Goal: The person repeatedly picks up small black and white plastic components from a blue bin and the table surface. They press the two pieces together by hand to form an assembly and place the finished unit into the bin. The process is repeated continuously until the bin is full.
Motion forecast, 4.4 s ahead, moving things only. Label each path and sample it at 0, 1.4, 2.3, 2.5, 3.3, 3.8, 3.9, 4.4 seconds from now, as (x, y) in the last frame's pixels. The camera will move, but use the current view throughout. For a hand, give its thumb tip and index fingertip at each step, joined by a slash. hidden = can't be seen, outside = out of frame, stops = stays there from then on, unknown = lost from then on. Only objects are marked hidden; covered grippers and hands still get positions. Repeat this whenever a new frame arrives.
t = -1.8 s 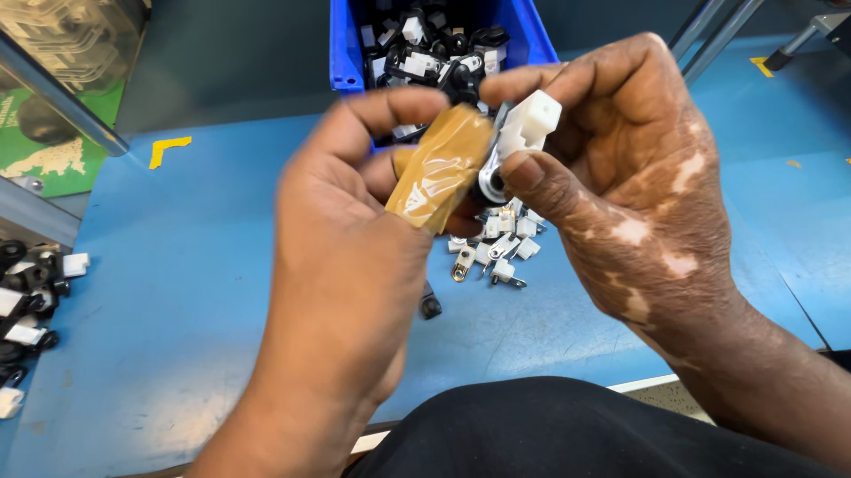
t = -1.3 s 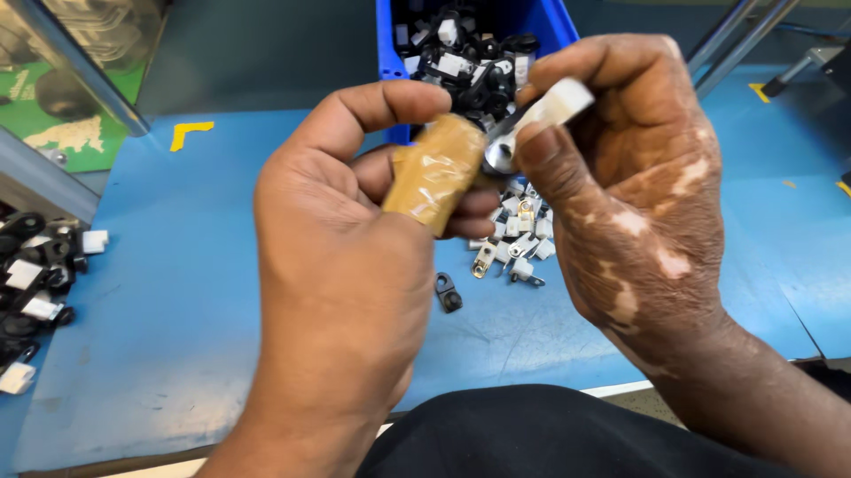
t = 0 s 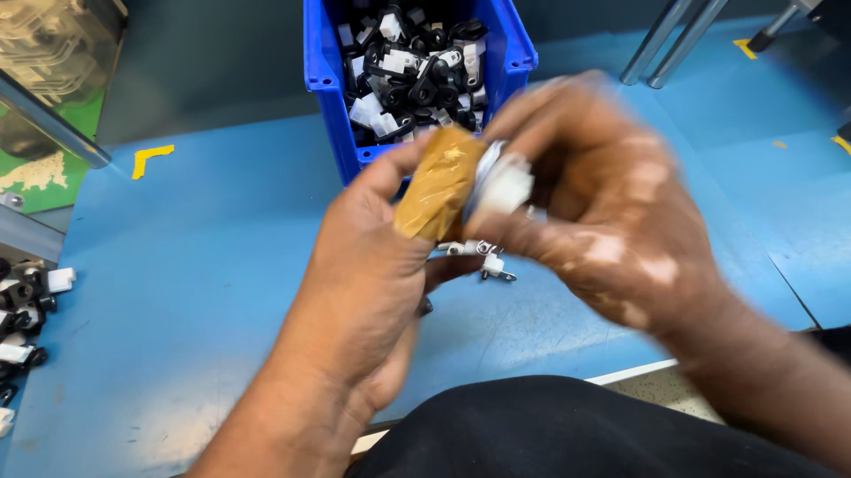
white plastic connector with metal tab: hidden (431, 242) (442, 208) (444, 200) (474, 157) (484, 171) (493, 176) (538, 206)
black oval cover: hidden (407, 244) (421, 192) (419, 244) (436, 178) (449, 129) (476, 107) (529, 165)
left hand: (449, 192)/(453, 171) (376, 258)/(407, 251) (404, 228)/(401, 196) (407, 226)/(416, 172) (389, 107)/(369, 46) (420, 148)/(417, 97) (452, 151)/(443, 94) (483, 213)/(477, 144)
right hand: (467, 264)/(491, 197) (445, 264)/(434, 227) (433, 254)/(465, 183) (440, 235)/(480, 168) (403, 161)/(437, 139) (455, 217)/(500, 139) (462, 230)/(513, 133) (495, 271)/(574, 173)

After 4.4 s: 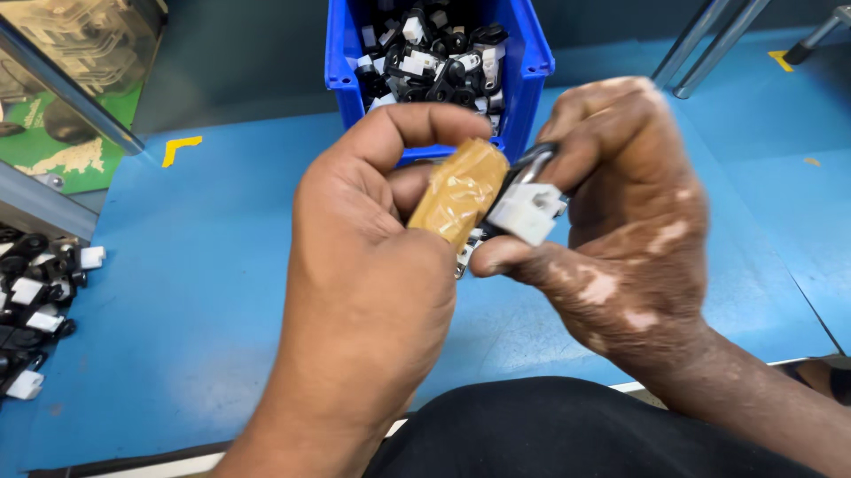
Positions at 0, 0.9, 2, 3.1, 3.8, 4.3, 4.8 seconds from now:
white plastic connector with metal tab: hidden hidden (342, 414) (404, 277) (430, 199) (386, 233) (170, 264)
black oval cover: hidden (345, 240) (334, 291) (378, 297) (413, 193) (392, 263) (225, 256)
left hand: (476, 215)/(474, 149) (362, 252)/(351, 231) (310, 315)/(327, 265) (350, 297)/(377, 287) (414, 235)/(404, 166) (372, 240)/(371, 209) (202, 253)/(201, 211)
right hand: (482, 271)/(564, 180) (468, 259)/(463, 224) (436, 349)/(438, 318) (416, 288)/(406, 248) (449, 230)/(454, 176) (405, 254)/(448, 178) (220, 269)/(266, 203)

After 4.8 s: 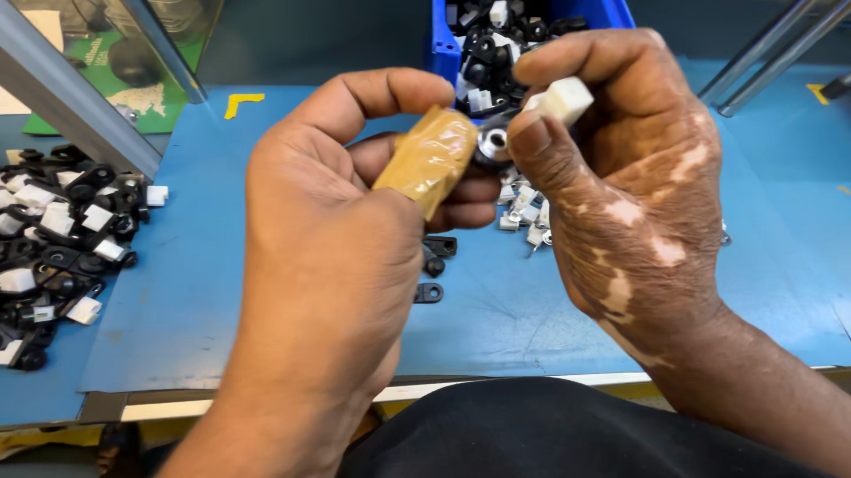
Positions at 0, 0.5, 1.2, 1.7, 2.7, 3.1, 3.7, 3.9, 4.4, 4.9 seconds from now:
white plastic connector with metal tab: (556, 106) (388, 119) (712, 65) (663, 120) hidden hidden hidden hidden hidden hidden
black oval cover: (487, 143) (394, 130) (639, 41) (601, 88) hidden hidden hidden hidden hidden hidden
white plastic connector with metal tab: hidden hidden hidden hidden (547, 250) (554, 254) (610, 323) (591, 245) (622, 167) (634, 161)
black oval cover: hidden hidden hidden hidden hidden (454, 224) (479, 310) (508, 282) (607, 190) (589, 150)
left hand: (459, 140)/(450, 107) (372, 122)/(359, 76) (565, 36)/outside (530, 169)/(514, 130) (455, 255)/(445, 222) (452, 250)/(451, 219) (460, 343)/(474, 313) (515, 250)/(524, 221) (562, 185)/(578, 178) (564, 143)/(595, 163)
right hand: (525, 139)/(542, 97) (389, 143)/(420, 86) (616, 142)/(723, 0) (562, 194)/(615, 77) (543, 272)/(545, 241) (551, 274)/(559, 254) (632, 331)/(585, 320) (601, 262)/(583, 248) (631, 188)/(631, 152) (648, 171)/(646, 138)

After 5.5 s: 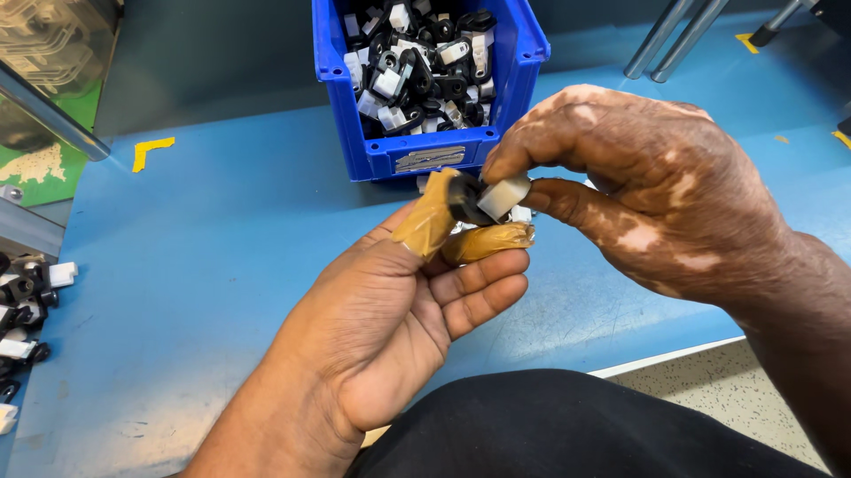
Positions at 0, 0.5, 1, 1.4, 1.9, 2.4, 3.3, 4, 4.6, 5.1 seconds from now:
white plastic connector with metal tab: (504, 197) (486, 157) (498, 129) (506, 147) (524, 102) (585, 107) (613, 152) hidden hidden hidden
black oval cover: (468, 199) (473, 185) (472, 145) (478, 211) (465, 141) (504, 136) (581, 126) hidden hidden hidden
white plastic connector with metal tab: hidden hidden hidden hidden hidden hidden hidden hidden (588, 276) (518, 285)
black oval cover: hidden hidden hidden hidden hidden hidden hidden hidden (398, 255) (345, 263)
left hand: (433, 198)/(480, 207) (460, 237)/(454, 158) (482, 186)/(463, 106) (473, 153)/(466, 115) (437, 125)/(433, 100) (491, 89)/(466, 35) (539, 159)/(521, 94) (441, 283)/(401, 230) (406, 265)/(396, 243) (349, 290)/(348, 247)
right hand: (515, 202)/(499, 167) (488, 170)/(481, 155) (501, 149)/(490, 96) (490, 187)/(514, 110) (512, 138)/(549, 81) (524, 119)/(557, 92) (592, 215)/(639, 121) (653, 62)/(669, 55) (582, 189)/(569, 184) (521, 300)/(510, 278)

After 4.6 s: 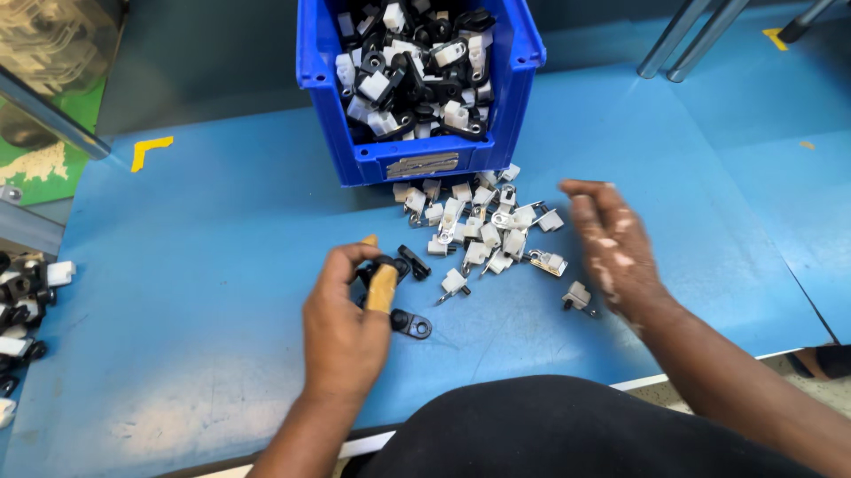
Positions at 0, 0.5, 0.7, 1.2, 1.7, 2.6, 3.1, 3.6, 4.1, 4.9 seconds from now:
white plastic connector with metal tab: (577, 296) (501, 303) (507, 310) (472, 301) (413, 259) (403, 195) (427, 186) (394, 208) (382, 195) (314, 260)
black oval cover: (375, 270) (319, 278) (351, 339) (351, 441) (400, 291) (403, 221) (412, 222) (383, 261) (377, 249) (277, 186)
left hand: (383, 281)/(373, 258) (322, 305)/(323, 261) (328, 348)/(346, 313) outside/(364, 439) (349, 276)/(393, 268) (377, 255)/(383, 168) (383, 244)/(387, 157) (380, 173)/(374, 128) (312, 218)/(314, 175) (265, 211)/(261, 152)
right hand: (573, 204)/(562, 197) (504, 320)/(496, 295) (505, 320)/(500, 305) (470, 327)/(469, 285) (434, 281)/(437, 230) (421, 220)/(427, 164) (425, 202)/(418, 155) (408, 242)/(452, 160) (348, 239)/(418, 173) (317, 290)/(365, 211)

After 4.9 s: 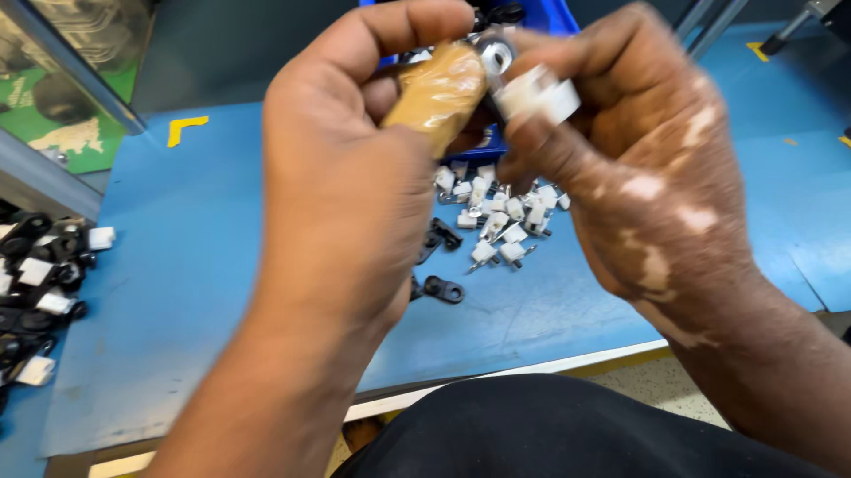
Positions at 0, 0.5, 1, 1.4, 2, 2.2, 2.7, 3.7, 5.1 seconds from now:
white plastic connector with metal tab: (535, 97) (701, 86) (599, 226) hidden hidden hidden hidden hidden hidden
black oval cover: (488, 56) (706, 40) (587, 233) hidden hidden hidden hidden hidden hidden
white plastic connector with metal tab: hidden hidden hidden (498, 238) (499, 213) (507, 197) (509, 164) (525, 69) (557, 67)
black oval cover: hidden hidden hidden (430, 237) (476, 235) (477, 216) (460, 173) (496, 68) (483, 100)
left hand: (467, 82)/(461, 40) (675, 57)/outside (446, 209)/(452, 173) (445, 247)/(433, 229) (447, 251)/(455, 205) (453, 212)/(469, 185) (447, 195)/(477, 195) (467, 127)/(458, 31) (479, 50)/(465, 21)
right hand: (529, 124)/(549, 79) (653, 152)/(723, 50) (597, 116)/(592, 83) (495, 237)/(500, 215) (503, 225)/(494, 203) (514, 216)/(510, 175) (524, 177)/(516, 137) (537, 106)/(548, 46) (533, 102)/(552, 67)

